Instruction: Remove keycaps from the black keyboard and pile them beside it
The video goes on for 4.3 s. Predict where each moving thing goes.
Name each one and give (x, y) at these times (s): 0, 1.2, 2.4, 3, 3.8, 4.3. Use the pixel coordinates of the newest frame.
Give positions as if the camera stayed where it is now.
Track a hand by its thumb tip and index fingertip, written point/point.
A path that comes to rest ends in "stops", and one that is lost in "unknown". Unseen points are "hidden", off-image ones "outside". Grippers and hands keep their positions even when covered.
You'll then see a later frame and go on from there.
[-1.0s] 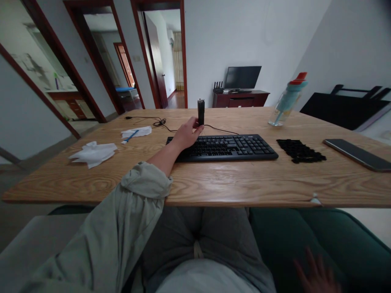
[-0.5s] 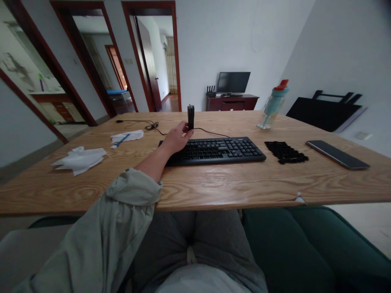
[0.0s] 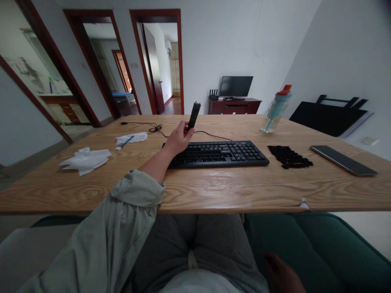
black handheld tool: (194, 116) (196, 122) (221, 128) (217, 133) stops
left hand: (193, 131)/(191, 127) (193, 132)/(192, 128) (201, 138)/(201, 136) (199, 149)/(199, 148) (199, 150)/(198, 151) (201, 149)/(198, 152)
right hand: (266, 256)/(262, 255) (287, 175)/(285, 174) (214, 131)/(212, 134) (210, 137)/(210, 143) (211, 139)/(211, 143) (210, 141)/(210, 143)

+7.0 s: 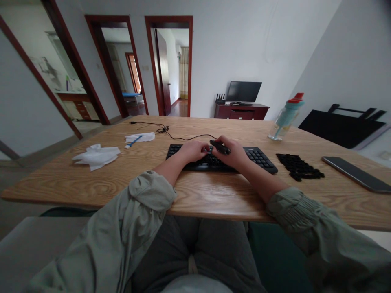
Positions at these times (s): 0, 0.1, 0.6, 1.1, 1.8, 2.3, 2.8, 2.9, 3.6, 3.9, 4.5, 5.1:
black handheld tool: (220, 147) (220, 147) (219, 146) (220, 146) (225, 147) (238, 149) (332, 187) (329, 183) (324, 178) (285, 161) (231, 139) (229, 138)
black keycap: hidden hidden hidden hidden (215, 146) (230, 151) (320, 190) (316, 187) (308, 181) hidden hidden hidden
left hand: (207, 153)/(208, 152) (206, 153)/(208, 152) (209, 152)/(209, 153) (211, 153)/(209, 154) (216, 141)/(215, 144) (221, 142)/(218, 144) (218, 154)/(217, 153) (218, 154)/(216, 153) (217, 153)/(215, 154) (214, 150)/(213, 151) (209, 150)/(208, 148) (213, 154)/(212, 155)
right hand: (214, 150)/(215, 145) (214, 150)/(215, 145) (213, 149)/(213, 143) (214, 148)/(214, 141) (225, 150)/(219, 142) (233, 151)/(230, 143) (321, 196)/(322, 191) (313, 190)/(316, 188) (314, 160)/(316, 166) unknown

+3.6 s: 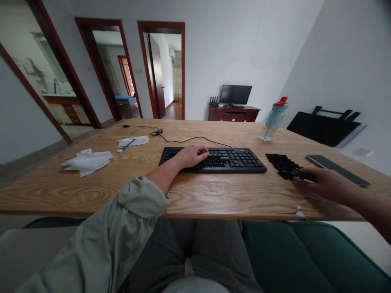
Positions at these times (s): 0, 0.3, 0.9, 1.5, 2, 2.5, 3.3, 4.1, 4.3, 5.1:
black handheld tool: (306, 175) (272, 161) (222, 141) (221, 140) (222, 140) (222, 141) (223, 145) (222, 147) (220, 147) (217, 148)
left hand: (209, 155)/(208, 156) (206, 152)/(206, 153) (201, 152)/(201, 150) (206, 156)/(205, 157) (206, 156)/(205, 157) (204, 156)/(204, 156) (205, 156)/(204, 158) (209, 152)/(210, 147) (208, 148)/(211, 143) (206, 148)/(210, 142)

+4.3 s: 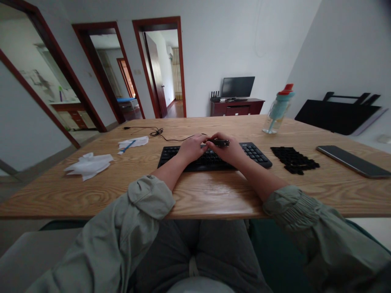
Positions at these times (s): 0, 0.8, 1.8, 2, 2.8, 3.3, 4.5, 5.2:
black handheld tool: (221, 143) (217, 144) (196, 119) (200, 122) (200, 122) (219, 131) (225, 135) (226, 145)
black keycap: hidden hidden (250, 146) (311, 165) (307, 171) hidden hidden hidden
left hand: (208, 145)/(212, 139) (206, 145)/(210, 139) (196, 131)/(195, 128) (197, 134)/(196, 131) (198, 135)/(197, 132) (213, 143)/(211, 141) (208, 152)/(207, 151) (208, 153)/(208, 154)
right hand: (209, 144)/(210, 141) (209, 146)/(210, 139) (252, 149)/(250, 146) (310, 168)/(312, 164) (308, 174)/(309, 172) (229, 142)/(229, 139) (214, 140)/(217, 145) (214, 149)/(215, 149)

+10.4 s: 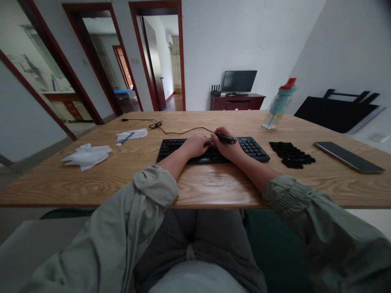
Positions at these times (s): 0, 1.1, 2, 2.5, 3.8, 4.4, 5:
black handheld tool: (225, 139) (225, 141) (224, 141) (217, 142) stops
right hand: (212, 136)/(214, 135) (213, 138)/(213, 138) (215, 142)/(213, 134) stops

